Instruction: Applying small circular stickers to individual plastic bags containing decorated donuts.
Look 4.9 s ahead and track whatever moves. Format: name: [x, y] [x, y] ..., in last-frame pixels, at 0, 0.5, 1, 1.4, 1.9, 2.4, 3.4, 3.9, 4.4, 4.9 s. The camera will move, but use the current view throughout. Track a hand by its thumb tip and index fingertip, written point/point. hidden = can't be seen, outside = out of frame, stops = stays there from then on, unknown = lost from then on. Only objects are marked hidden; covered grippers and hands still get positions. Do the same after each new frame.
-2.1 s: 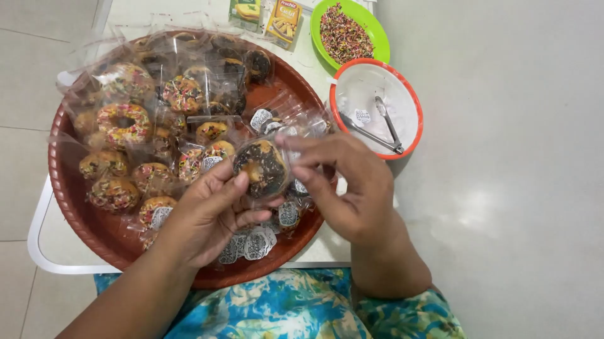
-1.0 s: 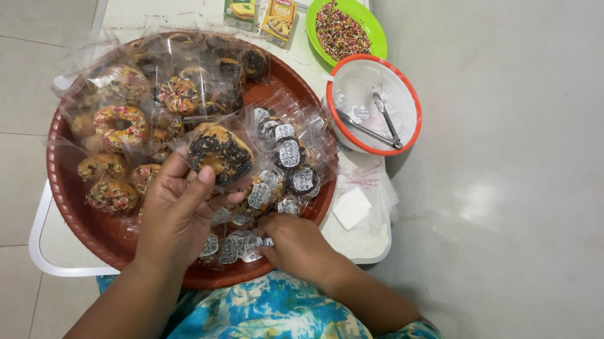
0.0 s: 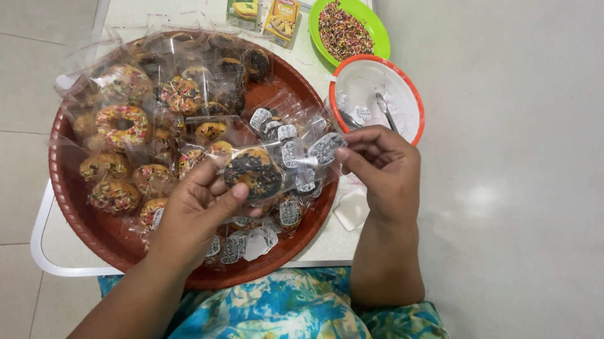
bagged chocolate donut: [253, 173] [265, 179] [260, 181] [256, 179] [257, 182] [264, 179] [290, 75] [291, 90] stops
bagged chocolate donut: [256, 63] [256, 63] [256, 63] [256, 63] [256, 63] [256, 63] [256, 63] [256, 63] [256, 63] [285, 60]
round white printed sticker: [327, 149] [293, 178] [276, 180] [267, 175] [261, 183] [272, 187] [290, 79] [293, 94] stops
left hand: [244, 191]/[244, 160] [255, 199]/[258, 168] [254, 196]/[262, 166] [243, 189]/[252, 164] [246, 190]/[256, 166] [258, 200]/[251, 167] [197, 160]/[185, 137] [202, 158]/[192, 136] [205, 159]/[196, 137] [213, 164]/[202, 139]
right hand: [338, 153]/[344, 140] [303, 179]/[311, 163] [291, 180]/[297, 162] [323, 167]/[299, 161] [312, 173]/[286, 169] [284, 213]/[296, 121] [305, 82]/[296, 69] [306, 85]/[305, 69] [271, 63]/[268, 46] [295, 43]/[299, 44]

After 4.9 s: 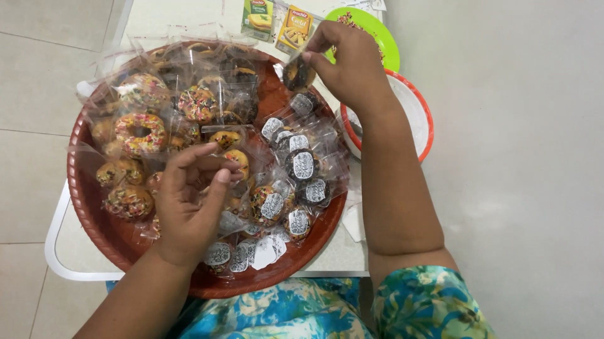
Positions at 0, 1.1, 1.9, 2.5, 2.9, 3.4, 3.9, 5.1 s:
bagged chocolate donut: [298, 73] [234, 158] [239, 161] [243, 168] [248, 176] [266, 187] [280, 197] [278, 200]
round white printed sticker: hidden hidden [272, 253] [284, 224] [302, 217] [344, 178] [306, 196] [283, 198]
left hand: [225, 174]/[215, 149] [223, 174]/[228, 151] [226, 178]/[228, 152] [229, 184]/[223, 151] [235, 191]/[236, 162] [249, 202]/[250, 172] [264, 214]/[266, 176] [263, 211]/[268, 174]
right hand: [307, 57]/[312, 57] [275, 227]/[276, 224] [273, 254]/[268, 241] [293, 228]/[290, 215] [314, 215]/[309, 210] [371, 181]/[364, 166] [321, 198]/[328, 181] [333, 196]/[305, 191]

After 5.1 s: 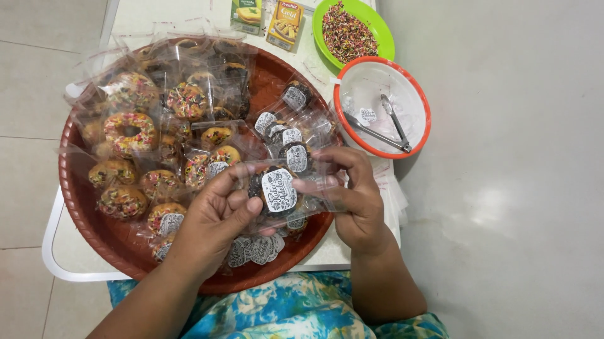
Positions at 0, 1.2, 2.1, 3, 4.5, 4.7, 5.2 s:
bagged chocolate donut: [274, 192] [280, 230] stops
bagged chocolate donut: hidden hidden hidden [261, 117] [226, 83] [228, 84] [241, 91]
round white printed sticker: [278, 190] [282, 236] stops
left hand: [260, 204]/[264, 167] [195, 64]/[177, 35] [229, 106]/[224, 99] [250, 110]/[250, 104] [222, 95]/[205, 77] [225, 94]/[206, 73] [238, 98]/[224, 81]
right hand: [329, 186]/[300, 182] [296, 236]/[270, 212] [316, 168]/[306, 122] [281, 115]/[281, 112] [353, 102]/[344, 85] [403, 91]/[392, 88] [377, 118]/[365, 113]

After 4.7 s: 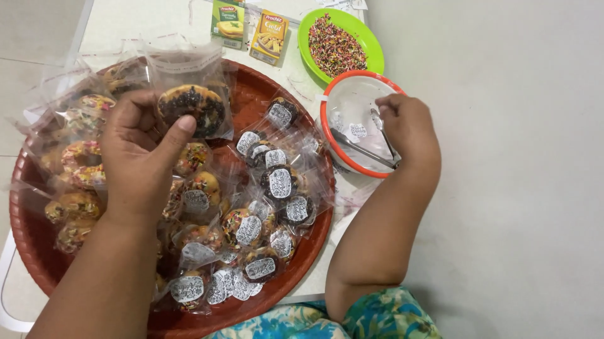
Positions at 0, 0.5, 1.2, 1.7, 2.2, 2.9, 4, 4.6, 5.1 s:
bagged chocolate donut: [191, 110] [206, 117] [210, 120] [213, 121] [235, 144] [236, 152] [222, 126] [228, 125] [229, 133]
round white printed sticker: [358, 131] hidden hidden [361, 123] [307, 106] [258, 149] [231, 132] [238, 132] [242, 141]
left hand: [188, 122]/[165, 100] [203, 125]/[187, 107] [206, 129]/[187, 109] [209, 132]/[191, 110] [231, 151]/[229, 116] [240, 159]/[238, 126] [221, 138]/[209, 103] [225, 142]/[217, 107] [229, 154]/[218, 121]
right hand: [387, 109]/[377, 105] [363, 135]/[351, 129] [361, 141]/[352, 140] [363, 135]/[363, 123] [318, 103]/[315, 78] [265, 148]/[264, 93] [310, 206]/[307, 173] unknown

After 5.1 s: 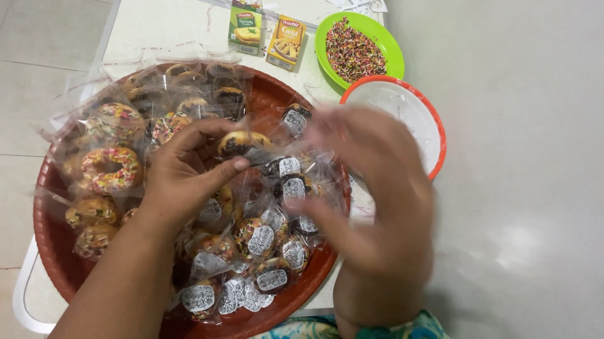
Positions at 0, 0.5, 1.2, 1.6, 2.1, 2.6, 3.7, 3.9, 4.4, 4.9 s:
bagged chocolate donut: [244, 149] [239, 160] [302, 113] [293, 131] stops
round white printed sticker: [258, 156] [253, 165] [302, 118] [293, 137] stops
round white printed sticker: hidden hidden hidden hidden hidden hidden [309, 119] [302, 133] [314, 135] [317, 137]
left hand: [244, 166]/[235, 133] [249, 172]/[239, 136] [210, 136]/[190, 99] [214, 139]/[193, 101] [205, 131]/[191, 104] [222, 144]/[215, 127] [229, 143]/[227, 132] [237, 145]/[230, 133] [215, 137]/[224, 118] [198, 118]/[210, 111]
right hand: [280, 209]/[313, 160] [270, 166]/[250, 100] [317, 117]/[316, 79] [321, 131]/[315, 97] [366, 135]/[370, 148] [365, 139]/[369, 152] [324, 118]/[307, 112] [317, 132]/[298, 130] [331, 134]/[310, 133] [342, 144]/[315, 136]

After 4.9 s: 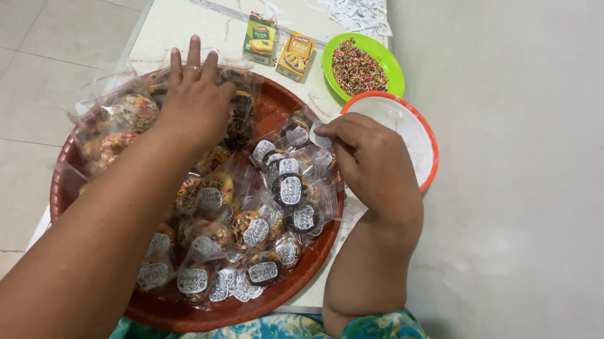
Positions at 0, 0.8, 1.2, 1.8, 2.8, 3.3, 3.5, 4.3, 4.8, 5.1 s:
bagged chocolate donut: [238, 127] [244, 108] [289, 139] [306, 122] [265, 132] [270, 140] [273, 144] stops
round white printed sticker: [321, 136] [322, 127] [315, 111] hidden [343, 108] [319, 130] [315, 130] [296, 146] [292, 146] [291, 139]
left hand: [214, 113]/[225, 109] [216, 108]/[250, 81] [268, 127]/[292, 107] [283, 138]/[268, 100] [255, 136]/[257, 123] [261, 142]/[263, 129] [265, 145]/[265, 135] [273, 152]/[272, 130] stops
right hand: [342, 142]/[319, 134] [334, 133]/[323, 122] [297, 157]/[310, 112] [302, 139]/[314, 120] [357, 119]/[355, 107] [333, 136]/[345, 108] [329, 135]/[335, 116] [310, 142]/[320, 130] [299, 144]/[310, 110] [303, 135]/[315, 94]

